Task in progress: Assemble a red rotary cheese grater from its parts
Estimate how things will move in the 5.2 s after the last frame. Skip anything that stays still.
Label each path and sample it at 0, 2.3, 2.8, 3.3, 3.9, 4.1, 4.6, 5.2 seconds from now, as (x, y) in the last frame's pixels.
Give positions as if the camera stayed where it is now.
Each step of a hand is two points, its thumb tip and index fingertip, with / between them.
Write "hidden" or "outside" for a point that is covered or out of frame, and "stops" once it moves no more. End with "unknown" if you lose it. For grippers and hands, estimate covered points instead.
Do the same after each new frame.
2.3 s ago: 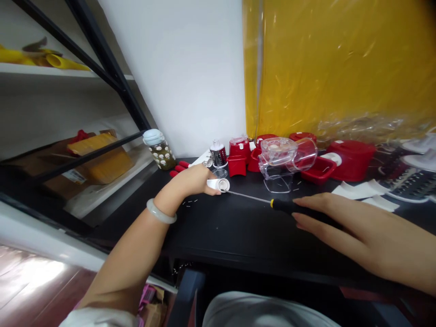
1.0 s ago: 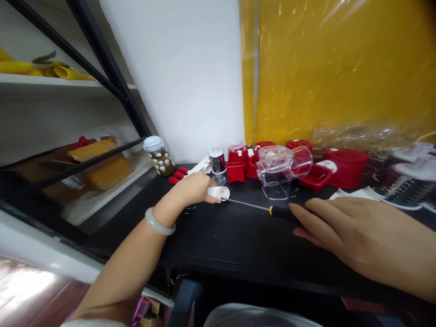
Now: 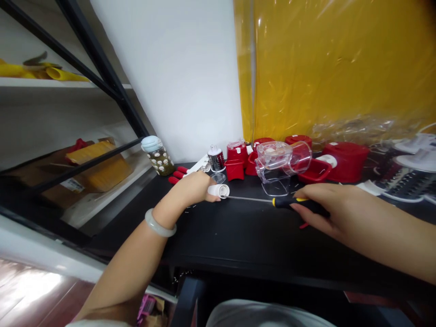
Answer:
black and yellow screwdriver: hidden hidden (277, 205) (315, 204) (264, 212) (252, 213) (247, 211) (245, 209)
white crank handle: (216, 190) (216, 191) (215, 189) (211, 181) (207, 162) (205, 160) (205, 161) (218, 170)
left hand: (217, 199)/(214, 192) (216, 199)/(213, 194) (215, 198)/(212, 192) (212, 189)/(209, 180) (215, 171)/(211, 165) (213, 166)/(208, 162) (216, 164)/(208, 159) (226, 175)/(227, 165)

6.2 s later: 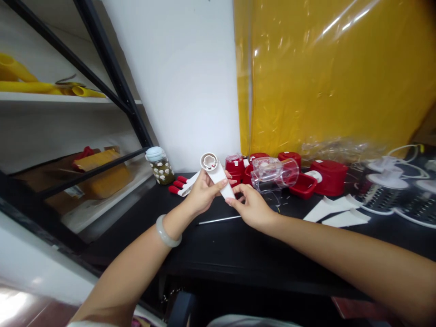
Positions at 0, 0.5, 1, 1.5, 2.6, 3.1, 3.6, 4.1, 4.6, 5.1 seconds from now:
white crank handle: (219, 177) (220, 178) (216, 176) (229, 190) (232, 196) (228, 196) stops
clear plastic grater housing: (273, 177) (273, 177) (273, 177) (273, 177) (273, 177) (273, 177) (272, 173) (256, 159) (244, 154) (245, 154)
left hand: (229, 181)/(220, 169) (231, 181)/(223, 170) (225, 180)/(222, 172) (233, 195)/(234, 188) (230, 203)/(238, 185) (248, 199)/(242, 168) (272, 184)/(257, 157) (253, 167)/(243, 150) (240, 155)/(230, 152) (240, 156)/(230, 152)
right hand: (227, 199)/(230, 197) (225, 206)/(229, 187) (246, 195)/(244, 189) (343, 167)/(335, 173) (373, 183)/(411, 159) (362, 186)/(393, 160) (367, 179)/(396, 149) (324, 162)/(326, 155) (312, 165)/(325, 158) (314, 165)/(327, 152)

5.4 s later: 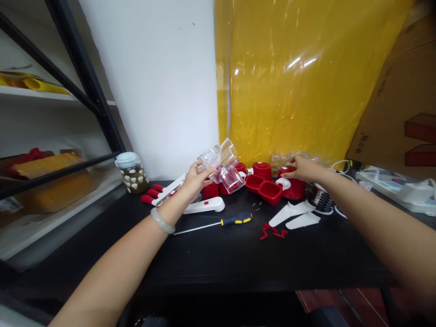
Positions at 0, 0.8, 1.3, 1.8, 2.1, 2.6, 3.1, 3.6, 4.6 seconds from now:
clear plastic grater housing: (221, 164) (220, 163) (217, 162) (207, 156) stops
red grater base with white knob: (290, 183) (290, 181) (293, 173) (251, 177) (239, 184) (239, 187) (243, 195) (239, 195) (236, 196)
left hand: (217, 166)/(207, 163) (214, 163)/(210, 165) (204, 158)/(213, 162) (192, 154)/(205, 157) (191, 153)/(199, 156) (192, 152)/(198, 156) (192, 153)/(198, 156) (193, 153)/(198, 158) (194, 154)/(201, 159)
right hand: (281, 175)/(290, 163) (284, 179)/(286, 164) (287, 169)/(290, 150) (250, 175)/(251, 146) (241, 184)/(237, 154) (244, 185)/(235, 156) (245, 187)/(234, 162) (239, 188)/(230, 167) (238, 191)/(225, 174)

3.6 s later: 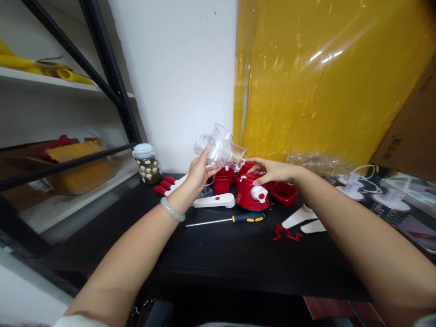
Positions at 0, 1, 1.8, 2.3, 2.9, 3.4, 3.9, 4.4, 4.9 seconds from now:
clear plastic grater housing: (220, 148) (221, 150) (224, 153) (248, 152) (254, 155) stops
left hand: (209, 147)/(213, 152) (209, 148)/(215, 154) (217, 151)/(208, 151) (246, 156)/(232, 142) (246, 187)/(239, 164) (249, 196)/(242, 172) (249, 196)/(243, 172) stops
right hand: (254, 185)/(244, 163) (252, 188)/(238, 170) (255, 194)/(240, 168) (249, 179)/(248, 162) (251, 179)/(250, 165) (251, 181)/(250, 167) stops

